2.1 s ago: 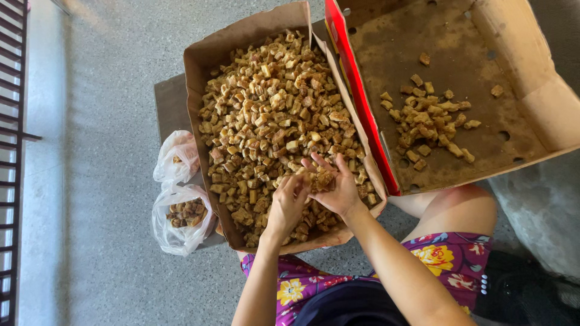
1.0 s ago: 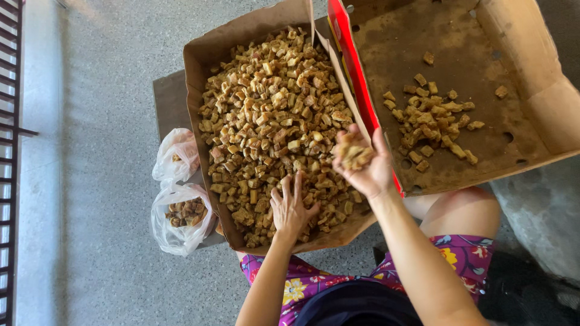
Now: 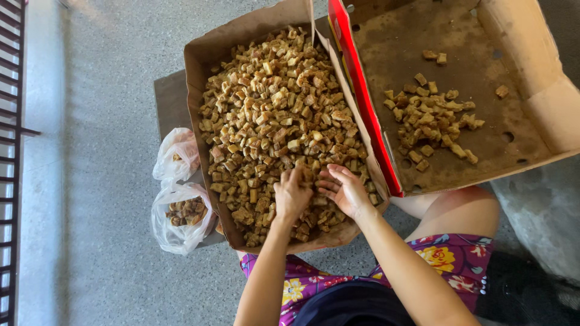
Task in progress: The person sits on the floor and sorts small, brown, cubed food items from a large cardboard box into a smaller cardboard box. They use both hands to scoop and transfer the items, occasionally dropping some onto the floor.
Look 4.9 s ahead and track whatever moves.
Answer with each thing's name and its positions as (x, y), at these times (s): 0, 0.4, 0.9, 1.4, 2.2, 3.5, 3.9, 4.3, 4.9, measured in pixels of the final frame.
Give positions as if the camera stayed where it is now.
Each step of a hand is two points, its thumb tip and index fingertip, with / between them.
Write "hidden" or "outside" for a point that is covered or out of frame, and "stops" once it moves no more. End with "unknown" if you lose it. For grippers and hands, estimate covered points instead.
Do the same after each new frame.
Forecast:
handful of brown food cubes: (304, 174) (307, 170) (310, 177) (310, 176) (314, 179) (322, 178) (319, 180) (322, 181) (324, 184)
small brown food scrap: hidden hidden hidden hidden hidden hidden (284, 162) (266, 184) (184, 220)
left hand: (308, 190)/(302, 168) (290, 148)/(307, 150) (304, 158)/(299, 141) (299, 158)/(300, 146) (303, 166)/(302, 159) (304, 164)/(306, 157) (285, 164)/(285, 153) (264, 187)/(267, 174) (185, 219)/(180, 210)
right hand: (332, 169)/(328, 165) (328, 149)/(308, 153) (327, 152)/(310, 158) (319, 157)/(304, 159) (314, 165)/(307, 164) (339, 153)/(310, 155) (338, 153)/(309, 154) (325, 161)/(316, 163) (333, 163)/(317, 164)

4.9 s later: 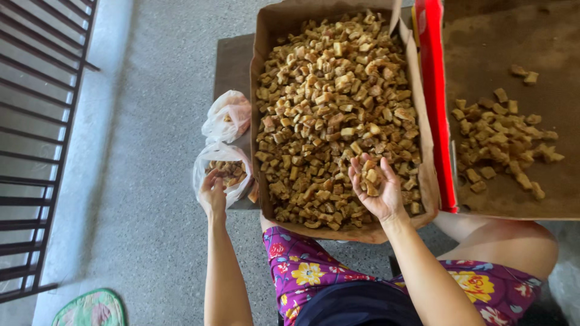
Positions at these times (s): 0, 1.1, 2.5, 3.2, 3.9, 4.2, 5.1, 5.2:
handful of brown food cubes: (369, 177) (371, 169) (377, 164) (488, 120) hidden hidden hidden hidden
left hand: (219, 179)/(216, 169) (369, 181)/(375, 154) (379, 165)/(377, 161) (309, 140)/(303, 134) (356, 135)/(333, 103) (346, 153)/(329, 128) (356, 188)/(351, 171) (357, 187)/(353, 171)
right hand: (384, 158)/(367, 155) (390, 156)/(367, 148) (398, 155)/(378, 156) (529, 105)/(506, 105) (396, 129)/(406, 113) (356, 158)/(364, 132) (384, 148)/(377, 124) (380, 145)/(376, 130)

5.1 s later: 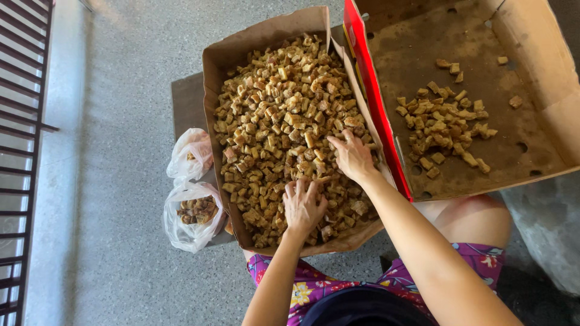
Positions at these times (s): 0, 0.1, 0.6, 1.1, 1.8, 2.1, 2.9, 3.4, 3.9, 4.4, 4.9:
handful of brown food cubes: hidden hidden hidden hidden (325, 174) (322, 173) (326, 174) (338, 169) (354, 181) stops
left hand: (323, 197)/(315, 182) (323, 196)/(317, 181) (318, 197)/(313, 179) (319, 197)/(316, 181) (320, 181)/(321, 168) (310, 177)/(313, 170) (324, 180)/(318, 172) (321, 183)/(323, 172) (303, 176)/(303, 166) (311, 165)/(321, 151) (318, 166)/(321, 158)
right hand: (342, 156)/(331, 135) (339, 153)/(332, 140) (335, 154)/(337, 138) (345, 152)/(342, 128) (327, 186)/(327, 166) (338, 177)/(330, 167) (332, 184)/(330, 171) (348, 165)/(330, 169) (356, 168)/(348, 169) (363, 169)/(353, 172) (365, 166)/(348, 169)

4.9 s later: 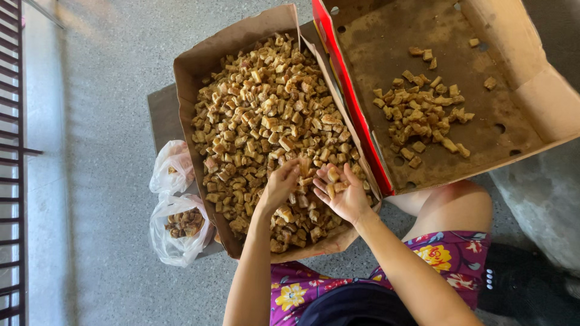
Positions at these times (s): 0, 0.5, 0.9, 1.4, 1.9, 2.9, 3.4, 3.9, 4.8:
handful of brown food cubes: (336, 183) (335, 182) (331, 181) (316, 188) (315, 191) (310, 189) (316, 197) (320, 186) (421, 107)
left hand: (298, 167)/(302, 158) (298, 195)/(288, 170) (286, 184)/(281, 167) (306, 167)/(314, 155) (290, 171)/(292, 151) (287, 171)/(287, 166) (301, 180)/(301, 178) (285, 174)/(287, 166) (309, 214)/(281, 186)
right hand: (345, 163)/(328, 168) (342, 165)/(332, 164) (343, 161)/(326, 159) (330, 157)/(303, 167) (318, 161)/(300, 166) (309, 171)/(301, 176) (310, 179)/(301, 181) (327, 162)/(314, 160) (465, 86)/(429, 86)

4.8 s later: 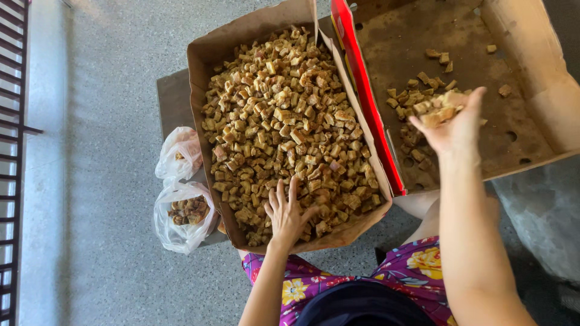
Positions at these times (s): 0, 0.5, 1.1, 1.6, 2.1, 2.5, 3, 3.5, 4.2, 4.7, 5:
handful of brown food cubes: hidden hidden (334, 162) (328, 180) (329, 178) (330, 177) (329, 180) (322, 185) (330, 178) (413, 125) hidden
left hand: (317, 208)/(291, 179) (317, 187)/(315, 161) (289, 176)/(290, 166) (326, 165)/(329, 157) (317, 174)/(317, 168) (318, 178)/(316, 167) (305, 159)/(312, 147) (303, 168)/(300, 152) (301, 166)/(301, 151) (323, 217)/(305, 179) (317, 211)/(307, 181)
right hand: (486, 88)/(448, 87) (353, 154)/(354, 139) (343, 162)/(338, 154) (344, 154)/(322, 159) (338, 152)/(318, 160) (330, 157)/(326, 160) (346, 152)/(316, 156) (317, 170)/(310, 168) (342, 156)/(323, 157) (441, 99)/(420, 111) (479, 78)/(481, 85)

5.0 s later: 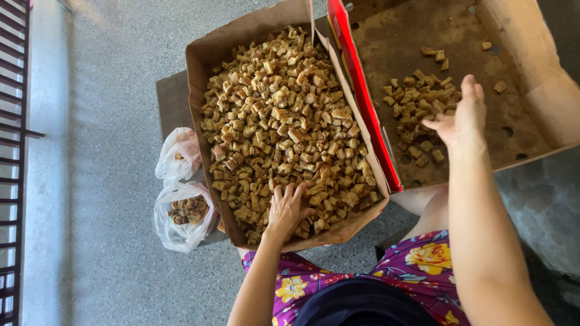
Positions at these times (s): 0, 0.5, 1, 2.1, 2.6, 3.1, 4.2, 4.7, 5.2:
handful of brown food cubes: hidden (287, 174) (313, 174) (314, 182) (316, 180) (344, 175) (331, 172) stops
left hand: (314, 211)/(304, 181) (294, 177)/(293, 166) (297, 152)/(310, 149) (307, 171)/(308, 155) (296, 168)/(303, 161) (321, 165)/(306, 138) (296, 156)/(311, 165) (313, 170)/(310, 145) (307, 173)/(307, 153)
right hand: (469, 76)/(472, 83) (335, 155)/(327, 156) (329, 154)/(308, 155) (319, 161)/(304, 166) (337, 157)/(308, 161) (356, 158)/(345, 162) (352, 155)/(330, 151) (348, 153)/(324, 151) (344, 158)/(327, 153)

